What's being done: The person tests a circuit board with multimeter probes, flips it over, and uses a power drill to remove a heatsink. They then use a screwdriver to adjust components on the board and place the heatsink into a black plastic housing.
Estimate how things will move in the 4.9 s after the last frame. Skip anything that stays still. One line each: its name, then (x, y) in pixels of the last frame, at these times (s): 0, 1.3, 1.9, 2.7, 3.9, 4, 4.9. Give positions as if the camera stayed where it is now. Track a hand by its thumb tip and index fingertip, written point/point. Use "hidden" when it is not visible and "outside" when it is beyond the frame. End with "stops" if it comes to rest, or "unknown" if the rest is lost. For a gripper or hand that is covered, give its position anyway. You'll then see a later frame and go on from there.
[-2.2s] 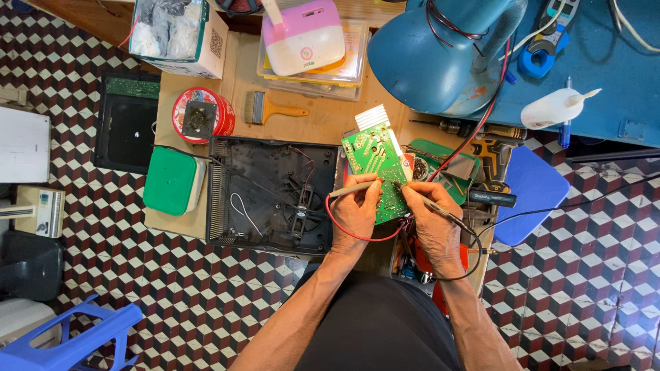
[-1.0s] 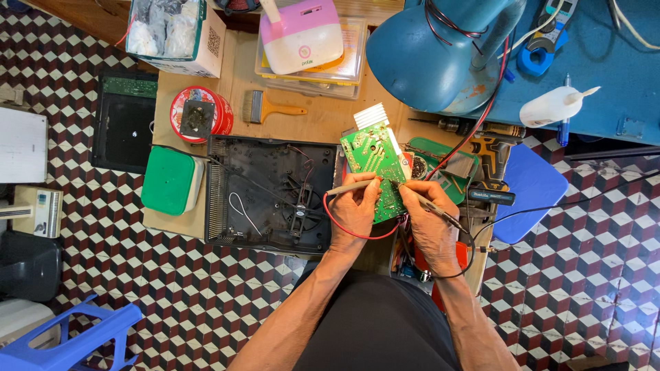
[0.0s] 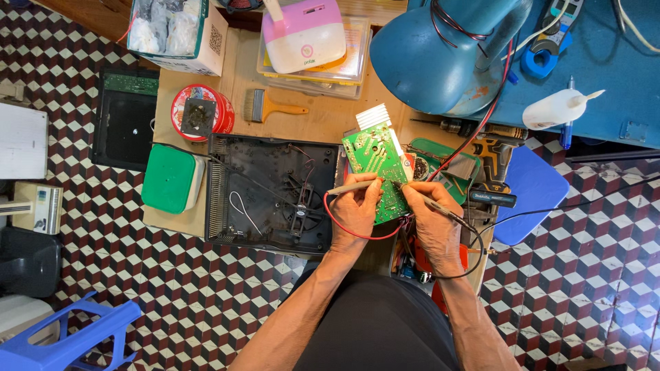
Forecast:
multimeter probe with red lead: (352, 188) (351, 187) (351, 187) (352, 188) (349, 192) (374, 214) (625, 269)
multimeter probe with black lead: (434, 205) (433, 206) (433, 205) (433, 204) (466, 229) (475, 240) outside
left hand: (377, 182)/(375, 177) (377, 183)/(375, 178) (377, 182)/(375, 178) (378, 183)/(375, 178) (376, 185)/(373, 180) (398, 207)/(395, 193) (390, 217)/(378, 179)
right hand: (408, 190)/(409, 187) (407, 191)/(407, 187) (408, 192)/(408, 187) (407, 190)/(408, 188) (441, 200)/(435, 189) (446, 215)/(436, 205) (608, 252)/(582, 212)

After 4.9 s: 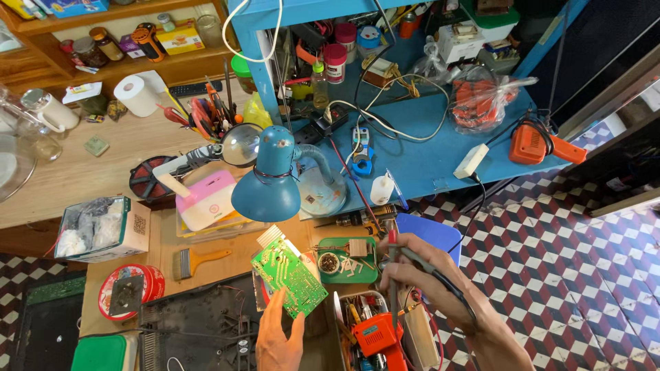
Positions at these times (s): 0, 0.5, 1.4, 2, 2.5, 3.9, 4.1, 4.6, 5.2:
green and yellow circuit board with heatsink: (287, 273) (284, 279) (264, 306) (282, 274) (255, 273) (271, 287) (273, 290) (278, 290) (274, 285)
multimeter probe with red lead: (393, 270) (385, 206) (376, 133) stops
multimeter probe with black lead: (428, 268) (412, 222) (394, 169) stops
left hand: (301, 316)/(279, 287) (319, 322)/(299, 291) (292, 359)/(272, 335) (257, 270)/(251, 256) (253, 252)/(270, 247) (233, 319)/(234, 308) (245, 326)/(249, 312) (263, 332)/(262, 309) (274, 314)/(271, 302)
right hand: (394, 266)/(382, 249) (510, 12)/(512, 7) (403, 171)/(407, 177) (310, 293)/(312, 292) (243, 325)/(249, 314) (308, 311)/(304, 310) (297, 329)/(304, 316) (310, 323)/(315, 315) (292, 308)/(293, 296)

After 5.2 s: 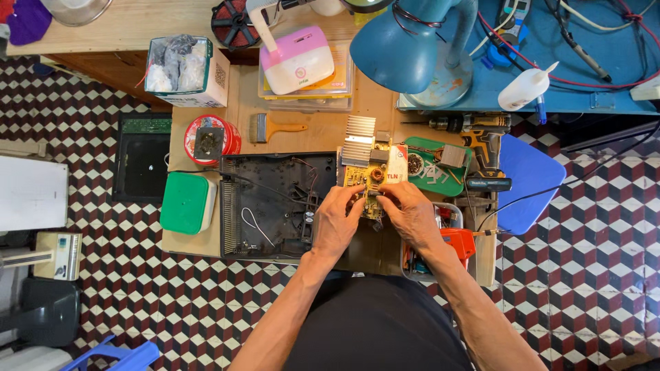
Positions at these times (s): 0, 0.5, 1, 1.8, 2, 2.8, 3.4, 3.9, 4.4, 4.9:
left hand: (361, 201)/(360, 188) (372, 196)/(369, 184) (373, 191)/(371, 185) (342, 193)/(348, 197) (342, 188)/(348, 192) (342, 197)/(350, 199) (346, 205)/(351, 203) (347, 205)/(351, 205) (346, 206)/(350, 206) (331, 188)/(337, 189)
right hand: (379, 200)/(382, 188) (385, 196)/(387, 186) (387, 195)/(389, 187) (385, 187)/(384, 188) (390, 179)/(386, 182) (393, 179)/(391, 173) (396, 177)/(388, 153) (400, 171)/(405, 148) (399, 174)/(404, 154) (403, 171)/(406, 154)

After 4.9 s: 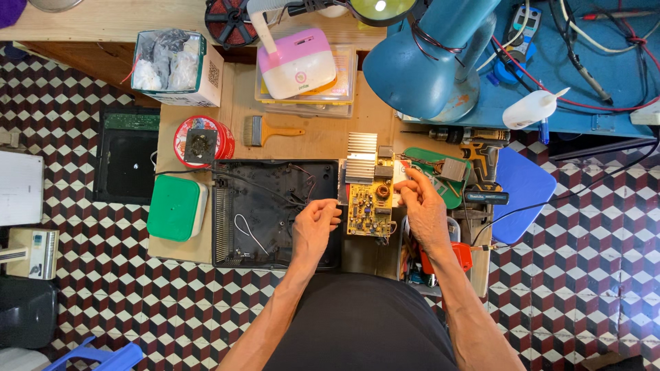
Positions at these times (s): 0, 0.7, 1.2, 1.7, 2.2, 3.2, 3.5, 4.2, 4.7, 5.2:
green and yellow circuit board with heatsink: (369, 190) (370, 186) (383, 172) (399, 198) (382, 214) (367, 184) (365, 182) (367, 186) (364, 190) (361, 182)
yellow and black cordless drill: (481, 151) (481, 151) (481, 151) (481, 151) (481, 151) (481, 151) (481, 151) (481, 151) (492, 162) (541, 192)
left hand: (331, 204)/(335, 203) (339, 211)/(343, 211) (367, 230)/(363, 222) (377, 229)/(376, 213) (346, 165)/(356, 161) (324, 164)/(333, 160) (325, 161)/(332, 157) (327, 162)/(337, 160) (323, 164)/(331, 164) (324, 155)/(332, 155)
right hand: (404, 188)/(406, 170) (405, 184)/(403, 171) (363, 210)/(397, 179) (401, 210)/(393, 205) (392, 224)/(378, 215) (472, 270)/(479, 265) (453, 271)/(466, 263) (494, 170)/(510, 163) (478, 171)/(482, 165) (522, 205)/(523, 205)

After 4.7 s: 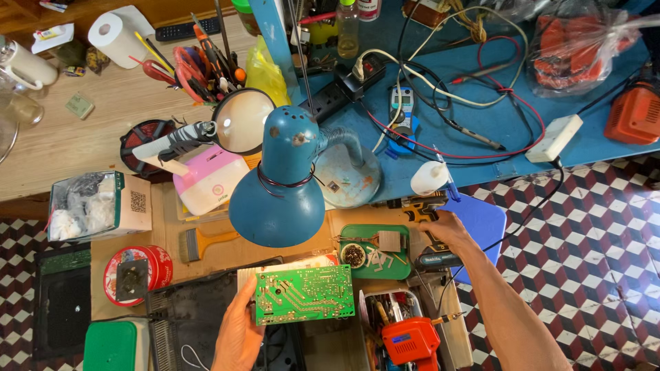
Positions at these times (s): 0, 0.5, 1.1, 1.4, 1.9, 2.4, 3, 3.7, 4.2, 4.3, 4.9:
yellow and black cordless drill: (427, 216) (474, 242) outside outside (344, 370) (334, 363) (273, 336) (279, 335) (284, 338) (298, 335) (297, 342)
left hand: (249, 282)/(261, 275) (248, 272)/(259, 266) (256, 282)/(269, 273) (261, 279)/(274, 270) (265, 286)/(277, 274) (263, 290)/(277, 273) (265, 289)/(278, 272) (266, 289)/(280, 272) (266, 289)/(279, 273) (266, 289)/(279, 273) (272, 290)/(275, 272)
right hand: (418, 228)/(421, 219) (464, 258)/(466, 255) outside outside outside/(332, 358) outside/(326, 357) (248, 358)/(273, 309) (255, 358)/(282, 312) (267, 365)/(283, 324) (277, 361)/(295, 323) (273, 366)/(296, 333)

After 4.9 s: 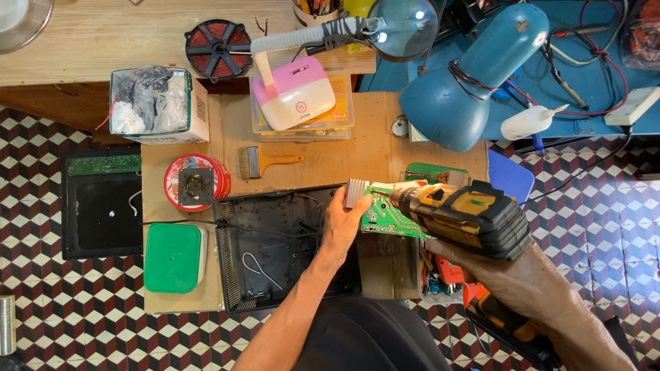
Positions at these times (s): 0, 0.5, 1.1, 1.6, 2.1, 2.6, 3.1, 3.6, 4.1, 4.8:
green and yellow circuit board with heatsink: (389, 213) (393, 217) (399, 220) (396, 220) (396, 220) (397, 219) (399, 222) (400, 223) (392, 220) (392, 220)
yellow and black cordless drill: (467, 225) (486, 236) (506, 248) (501, 248) (494, 238) (496, 235) (498, 237) (518, 249) (513, 258) (522, 268)
left hand: (370, 199)/(361, 186) (370, 199)/(347, 178) (376, 209)/(375, 181) (377, 208)/(372, 182) (394, 226)/(370, 179) (393, 224)/(371, 178) (400, 211)/(397, 195) (399, 205)/(393, 200) (334, 199)/(339, 192) (331, 221)/(338, 212)
right hand: (428, 247)/(434, 227) (451, 259)/(452, 241) (465, 262)/(466, 241) (461, 262)/(465, 246) (458, 256)/(458, 237) (459, 250)/(462, 232) (460, 255)/(461, 232) (475, 258)/(472, 232) (475, 271)/(476, 263) (462, 280)/(469, 273)

